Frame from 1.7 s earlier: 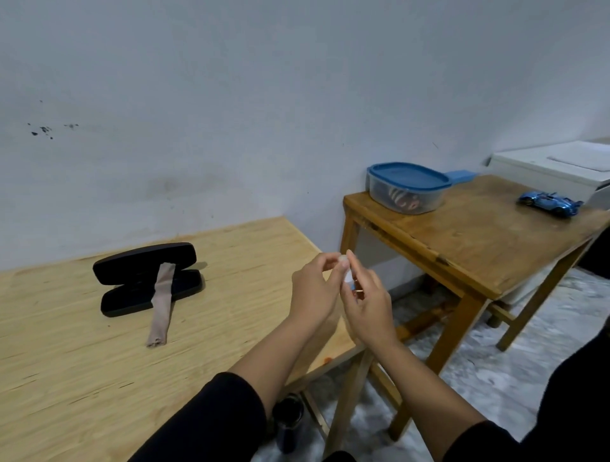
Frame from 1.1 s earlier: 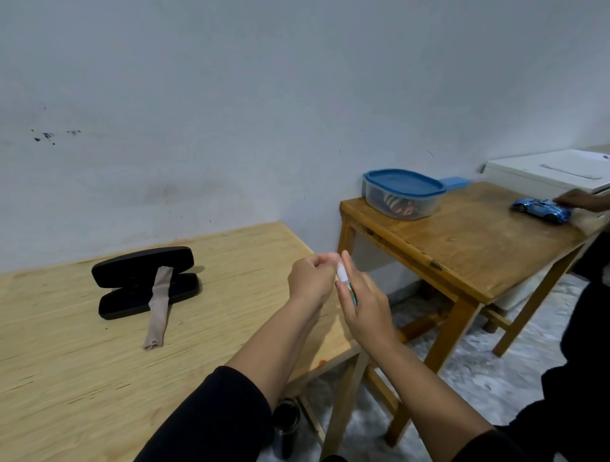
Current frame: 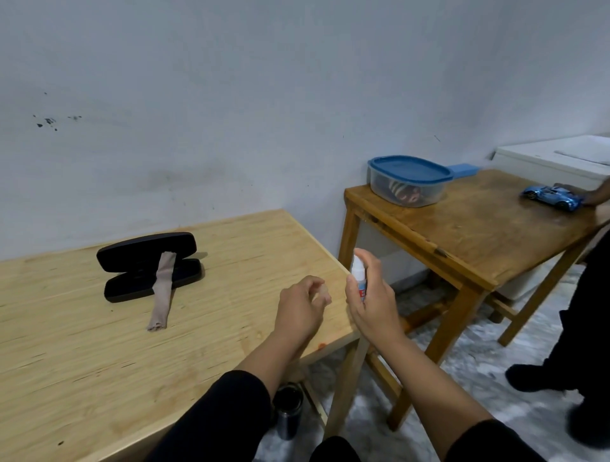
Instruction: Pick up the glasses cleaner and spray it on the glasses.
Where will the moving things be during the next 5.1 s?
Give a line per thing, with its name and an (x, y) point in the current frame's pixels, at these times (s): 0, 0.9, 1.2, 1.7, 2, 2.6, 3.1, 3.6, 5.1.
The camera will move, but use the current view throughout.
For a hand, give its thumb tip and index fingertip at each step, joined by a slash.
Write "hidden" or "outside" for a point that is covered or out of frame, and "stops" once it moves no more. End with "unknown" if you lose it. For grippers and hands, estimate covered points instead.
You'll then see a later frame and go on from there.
small white spray bottle with green label: (359, 278) (303, 258) (219, 255) outside outside outside (17, 301) (24, 286) (20, 302)
clear-framed glasses: hidden outside outside outside outside outside outside (12, 288) (42, 247)
left hand: (328, 292)/(325, 279) (233, 266)/(220, 265) (104, 265)/(92, 261) outside outside outside outside outside outside
right hand: (346, 275)/(353, 250) (293, 254)/(294, 226) (211, 253)/(207, 221) outside outside outside (14, 300)/outside (26, 279)/(25, 257) outside/(2, 268)

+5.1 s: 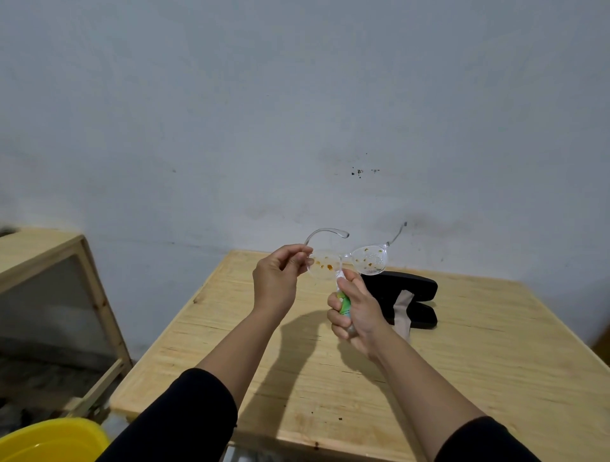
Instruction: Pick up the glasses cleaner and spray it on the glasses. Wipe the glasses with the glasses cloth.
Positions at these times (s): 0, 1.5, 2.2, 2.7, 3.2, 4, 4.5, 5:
small white spray bottle with green label: (344, 299) outside outside stops
clear-framed glasses: (343, 260) (503, 304) (488, 291) (395, 264) (305, 262) (308, 271) (323, 281) (364, 294)
beige glasses cloth: (402, 313) (402, 313) (402, 313) (402, 313) (402, 313) (404, 337) (403, 335) (397, 309)
left hand: (300, 253)/(311, 250) (459, 285)/(473, 282) (443, 272)/(455, 270) (354, 250)/(365, 247) (270, 254)/(280, 250) (275, 260)/(282, 256) (290, 269)/(297, 265) (327, 282)/(337, 278)
right hand: (335, 278)/(334, 271) outside outside (515, 313)/(523, 294) (401, 305)/(401, 299) (392, 302)/(388, 294) (403, 333)/(398, 334) (406, 308)/(404, 303)

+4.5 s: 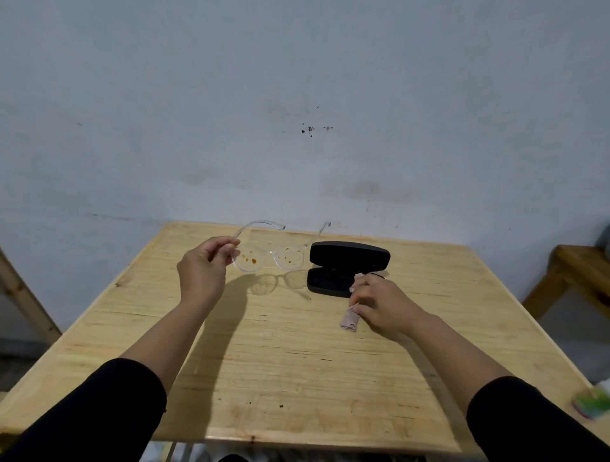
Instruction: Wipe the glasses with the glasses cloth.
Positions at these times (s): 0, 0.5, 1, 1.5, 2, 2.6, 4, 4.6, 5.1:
clear-framed glasses: (269, 255) (313, 270) (341, 285) (343, 287) (348, 283) (353, 278) (345, 279) (356, 277) (359, 278)
beige glasses cloth: (353, 310) (346, 285) (363, 293) (366, 300) (369, 291) (364, 282) (378, 281) (384, 284) (385, 278)
left hand: (228, 244)/(236, 239) (270, 258)/(281, 253) (296, 274)/(308, 270) (296, 273)/(306, 269) (303, 271)/(310, 262) (309, 267)/(321, 265) (299, 263)/(311, 263) (309, 262)/(320, 262) (313, 264)/(324, 267)
right hand: (354, 306)/(349, 307) (355, 282)/(353, 277) (366, 280)/(374, 277) (369, 288)/(361, 285) (379, 284)/(380, 281) (367, 276)/(366, 268) (378, 280)/(387, 272) (383, 274)/(393, 272) (385, 272)/(391, 265)

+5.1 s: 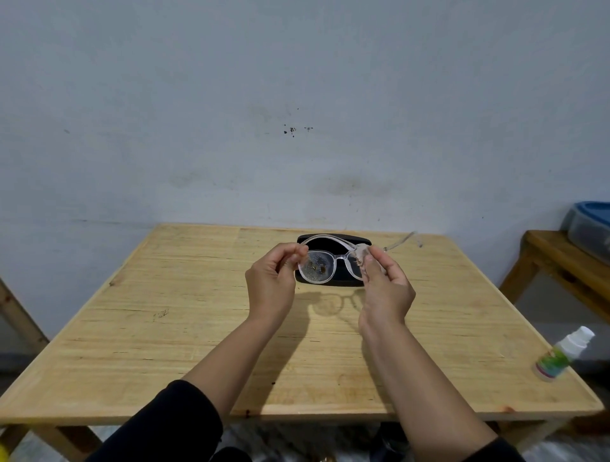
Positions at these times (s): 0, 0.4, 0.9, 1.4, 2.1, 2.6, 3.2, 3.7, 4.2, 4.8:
clear-framed glasses: (340, 261) (335, 258) (319, 259) (339, 259) (324, 257) (347, 253) (321, 254) (324, 258) (305, 250) (318, 261)
beige glasses cloth: (362, 258) (345, 259) (343, 272) (350, 260) (348, 268) (347, 250) (345, 259) (333, 260) (331, 278) (296, 271)
left hand: (298, 251)/(307, 252) (291, 251)/(301, 250) (276, 243)/(287, 242) (293, 253)/(306, 253) (281, 244)/(292, 244) (298, 258)/(313, 254) (279, 239)/(288, 239) (280, 246)/(290, 244) (259, 247)/(269, 241) (271, 261)/(280, 255)
right hand: (364, 256)/(368, 248) (350, 257)/(348, 250) (349, 269)/(344, 266) (354, 254)/(357, 249) (355, 261)/(351, 264) (360, 246)/(354, 239) (354, 254)/(348, 249) (340, 259)/(336, 249) (339, 276)/(336, 269) (304, 268)/(308, 251)

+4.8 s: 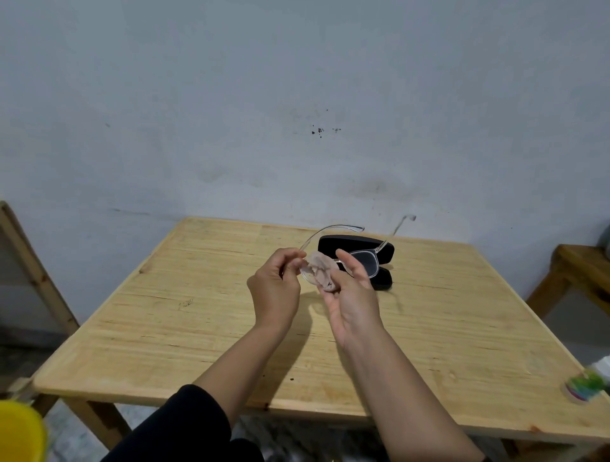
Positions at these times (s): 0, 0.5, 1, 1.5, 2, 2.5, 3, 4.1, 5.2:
clear-framed glasses: (341, 262) (350, 260) (351, 266) (341, 263) (355, 259) (347, 266) (354, 254) (347, 252) (265, 242)
beige glasses cloth: (319, 271) (329, 265) (319, 275) (317, 276) (331, 262) (317, 278) (335, 260) (329, 261) (261, 271)
left hand: (294, 258)/(304, 254) (306, 258)/(316, 254) (304, 261)/(314, 255) (295, 255)/(304, 250) (308, 266)/(320, 261) (300, 260)/(309, 256) (306, 260)/(317, 256) (301, 258)/(311, 254) (217, 240)/(227, 233)
right hand: (327, 268)/(332, 251) (332, 264)/(328, 252) (318, 262)/(315, 259) (318, 269)/(312, 271) (336, 259)/(329, 249) (311, 271)/(308, 277) (348, 264)/(338, 250) (343, 262)/(331, 251) (268, 274)/(268, 265)

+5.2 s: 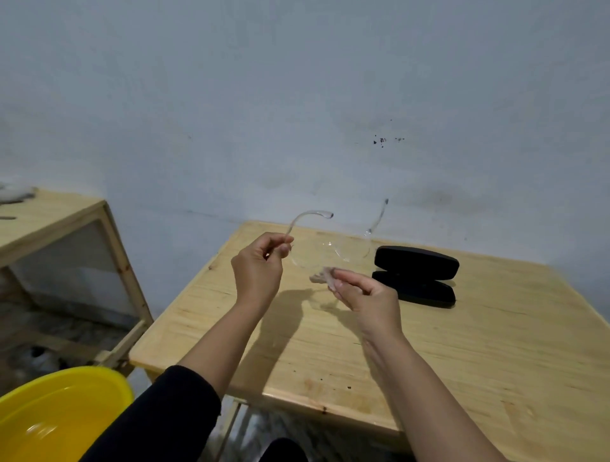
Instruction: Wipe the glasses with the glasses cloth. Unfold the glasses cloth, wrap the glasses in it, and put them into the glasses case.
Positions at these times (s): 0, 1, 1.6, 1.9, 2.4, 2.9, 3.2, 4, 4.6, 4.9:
clear-framed glasses: (327, 249) (258, 281) stops
beige glasses cloth: (324, 277) (338, 300) (380, 292) (411, 299) (407, 294) (417, 292) (438, 288) (440, 294) (437, 283) (423, 342)
left hand: (283, 244)/(293, 238) (216, 300)/(228, 285) (348, 289)/(350, 284) (404, 279)/(405, 286) (408, 269)/(413, 277) (435, 274)/(426, 272) (410, 263)/(423, 262) (405, 264)/(399, 260) (401, 265)/(403, 265) (388, 367)/(392, 366)
right hand: (330, 281)/(332, 271) (348, 304)/(346, 294) (376, 291)/(387, 268) (411, 290)/(411, 286) (406, 292)/(412, 276) (432, 279)/(422, 275) (462, 269)/(454, 275) (489, 267)/(483, 265) (485, 280)/(485, 275) (474, 367)/(466, 367)

